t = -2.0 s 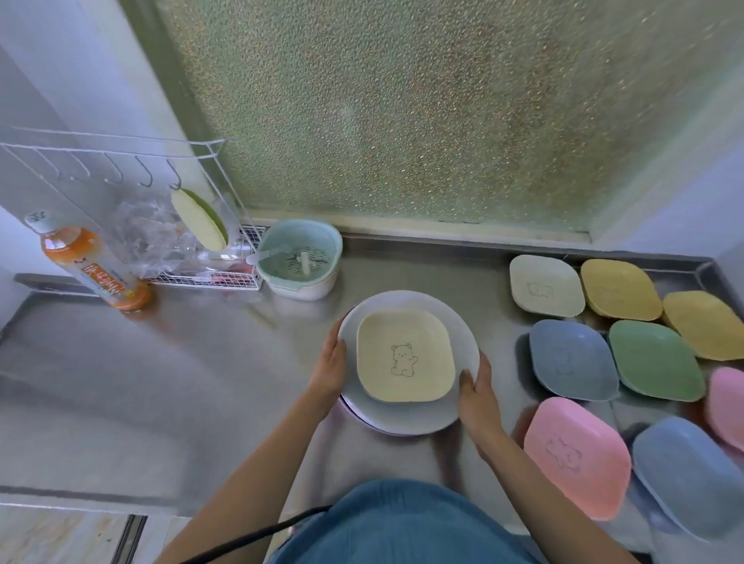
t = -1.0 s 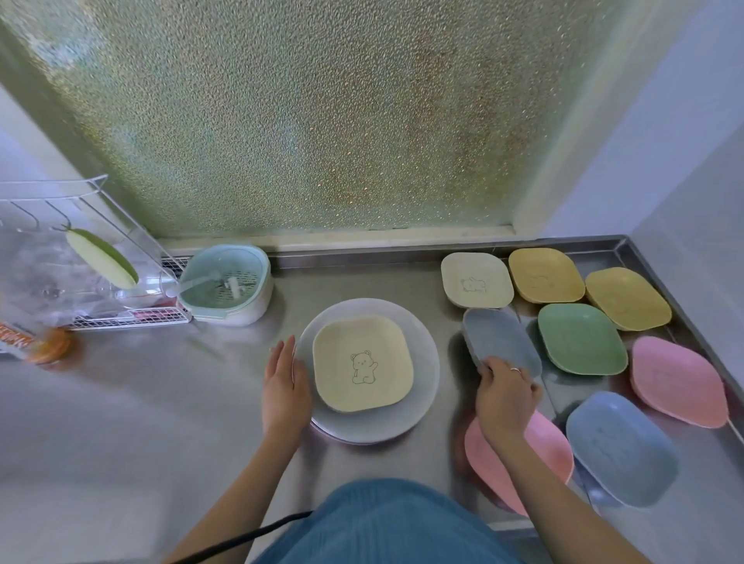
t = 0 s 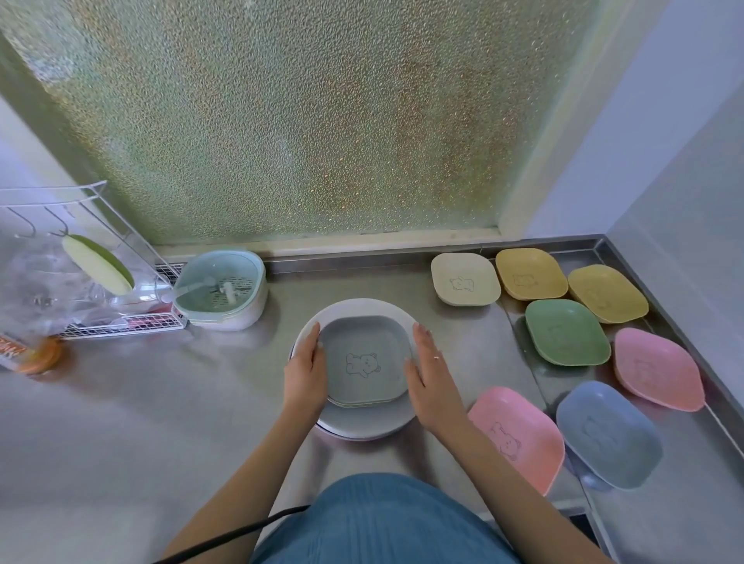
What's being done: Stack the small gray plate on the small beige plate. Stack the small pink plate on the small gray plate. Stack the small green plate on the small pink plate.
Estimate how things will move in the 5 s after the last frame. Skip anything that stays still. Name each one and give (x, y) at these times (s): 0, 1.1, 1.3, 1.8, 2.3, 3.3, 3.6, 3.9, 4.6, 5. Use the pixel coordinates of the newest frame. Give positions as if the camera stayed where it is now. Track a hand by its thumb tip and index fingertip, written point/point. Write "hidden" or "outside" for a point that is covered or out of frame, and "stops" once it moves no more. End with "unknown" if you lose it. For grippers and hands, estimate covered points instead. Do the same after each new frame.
stack of large round white plates: (360, 371) (360, 371) (360, 371) (360, 371) (360, 371) (363, 368) (370, 367) (403, 361) (438, 359) (442, 359)
small gray plate: (365, 361) (364, 360) (365, 360) (365, 360) (359, 403) hidden hidden hidden hidden hidden
small pink plate: (516, 438) (500, 406) (483, 386) (485, 352) (369, 357) (367, 361) (367, 361) (367, 361) (367, 361) hidden
small green plate: (567, 333) (567, 333) (567, 333) (567, 333) (567, 333) (565, 337) (554, 339) (501, 301) (457, 349) (456, 350)
left hand: (317, 344)/(317, 322) (319, 345)/(320, 323) (318, 346)/(321, 323) (318, 347)/(321, 324) (317, 341)/(328, 326) (281, 356)/(308, 349) (292, 354)/(315, 347) (331, 350)/(357, 346) (391, 340)/(384, 346) (419, 341)/(421, 310)
right hand: (408, 359)/(411, 324) (450, 401)/(453, 380) (456, 414)/(457, 385) (485, 403)/(473, 382) (412, 392)/(392, 386) (533, 368)/(540, 363) (542, 362)/(538, 367) (527, 345)/(520, 341) (499, 387)/(491, 382) (535, 389)/(542, 366)

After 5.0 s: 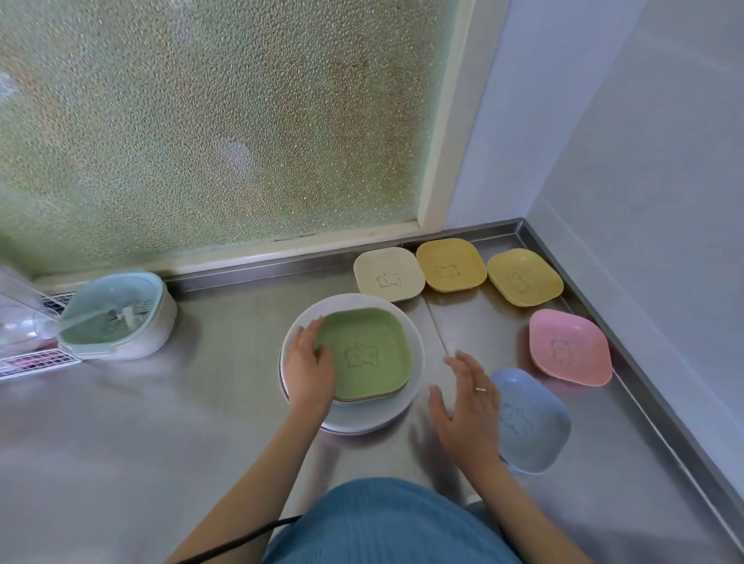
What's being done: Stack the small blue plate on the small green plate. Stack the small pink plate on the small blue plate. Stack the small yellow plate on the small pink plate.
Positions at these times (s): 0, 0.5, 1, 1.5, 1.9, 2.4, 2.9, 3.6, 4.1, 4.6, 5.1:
stack of large round white plates: (353, 364) (353, 364) (353, 364) (353, 364) (353, 364) (352, 363) (396, 369) (411, 370) (416, 375) (412, 370) (412, 370)
small green plate: (363, 354) (358, 356) (343, 365) hidden hidden hidden hidden hidden hidden hidden hidden
small blue plate: (524, 420) (520, 417) (380, 328) (354, 355) (346, 351) (337, 343) (390, 343) (462, 327) (462, 327) hidden hidden
small pink plate: (570, 347) (570, 347) (570, 347) (570, 347) (570, 347) (570, 347) (570, 347) (557, 338) (431, 335) (423, 360) (423, 362)
left hand: (318, 350)/(322, 317) (311, 359)/(318, 322) (314, 349)/(321, 323) (314, 339)/(315, 317) (313, 338)/(315, 311) (294, 342)/(289, 329) (342, 351)/(335, 331) (360, 350)/(342, 334) (359, 320)/(349, 307) (383, 330)/(383, 305) (383, 328)/(389, 308)
right hand: (435, 387)/(443, 362) (477, 417)/(477, 416) (377, 372)/(361, 351) (327, 391)/(322, 383) (381, 349)/(397, 320) (405, 355)/(428, 342) (465, 363)/(469, 349) (537, 361)/(526, 353) (403, 388)/(392, 362) (451, 336)/(452, 308) (455, 331)/(461, 306)

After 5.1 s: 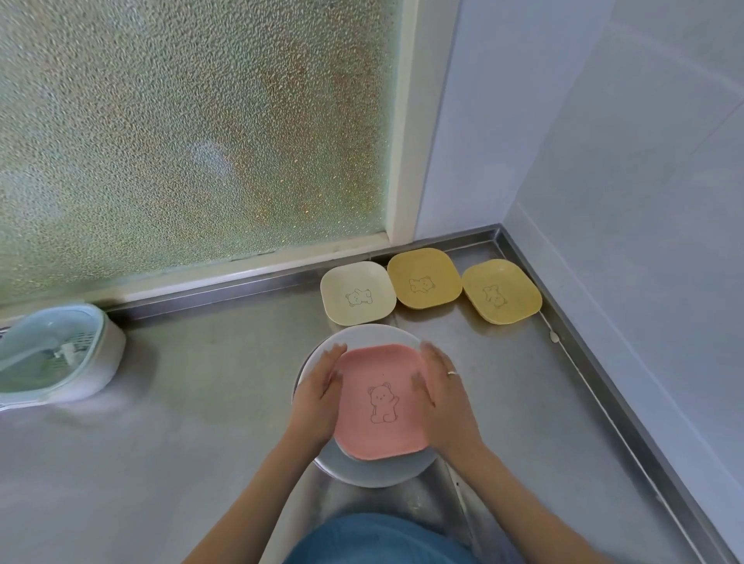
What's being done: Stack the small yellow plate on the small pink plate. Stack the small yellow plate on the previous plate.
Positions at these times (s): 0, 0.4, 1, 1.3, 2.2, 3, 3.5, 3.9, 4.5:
small pink plate: (381, 401) (386, 400) (386, 399) (364, 422) hidden hidden hidden hidden hidden
small yellow plate: (501, 291) (502, 291) (476, 289) (391, 360) (385, 395) (387, 401) (385, 394) (371, 433) hidden
small yellow plate: (424, 278) (424, 278) (424, 278) (424, 278) (424, 278) (433, 297) (414, 288) (381, 379) (383, 395)
left hand: (336, 367)/(345, 341) (337, 368)/(348, 341) (336, 371)/(349, 340) (332, 350)/(355, 342) (336, 351)/(349, 340) (328, 363)/(345, 371) (324, 363)/(343, 375) (322, 358)/(345, 366) (340, 356)/(348, 343)
right hand: (414, 367)/(423, 336) (475, 327)/(486, 304) (470, 323)/(462, 309) (362, 441)/(363, 418) (424, 357)/(432, 334) (450, 329)/(435, 336) (422, 322)/(406, 310) (392, 456)/(374, 433) (403, 378)/(421, 342)

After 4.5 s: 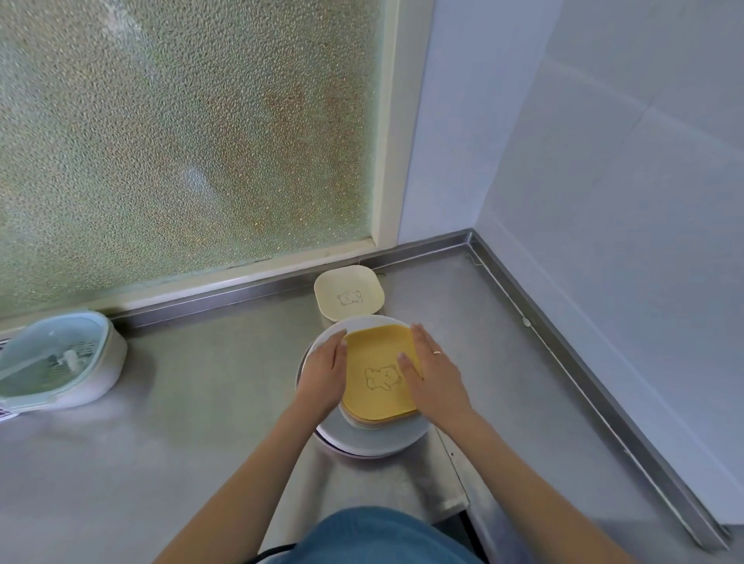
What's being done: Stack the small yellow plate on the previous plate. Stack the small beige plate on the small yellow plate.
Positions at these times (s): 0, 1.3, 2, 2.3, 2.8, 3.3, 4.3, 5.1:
stack of large round white plates: (367, 387) (367, 387) (367, 387) (367, 387) (367, 387) (373, 384) (337, 380) (186, 357)
small yellow plate: (382, 372) (386, 370) (380, 416) (383, 416) (375, 411) (381, 413) (345, 409) (191, 376)
small beige plate: (349, 293) (357, 280) (387, 362) (383, 370) (373, 363) (375, 362) (331, 360) (180, 332)
left hand: (343, 337)/(347, 329) (321, 353)/(333, 377) (318, 349)/(340, 361) (336, 350)/(332, 336) (332, 349)/(339, 329) (309, 373)/(309, 363) (291, 395)/(272, 385) (133, 371)/(126, 362)
right hand: (400, 352)/(413, 322) (379, 297)/(382, 293) (425, 399)/(424, 394) (419, 359)/(421, 334) (408, 352)/(415, 325) (428, 363)/(425, 356) (399, 350)/(390, 340) (253, 325)/(242, 315)

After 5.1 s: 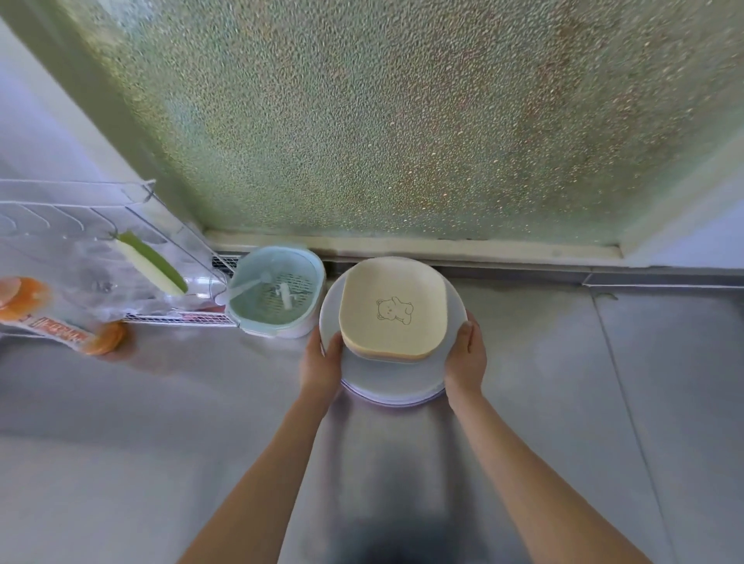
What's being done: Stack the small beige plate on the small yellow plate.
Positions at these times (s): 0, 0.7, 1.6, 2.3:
left hand: (342, 330)/(332, 315) (333, 334)/(318, 311) (334, 286)/(329, 271) (338, 284)/(342, 264)
right hand: (469, 324)/(457, 306) (458, 319)/(449, 312) (459, 306)/(443, 310) (438, 281)/(430, 269)

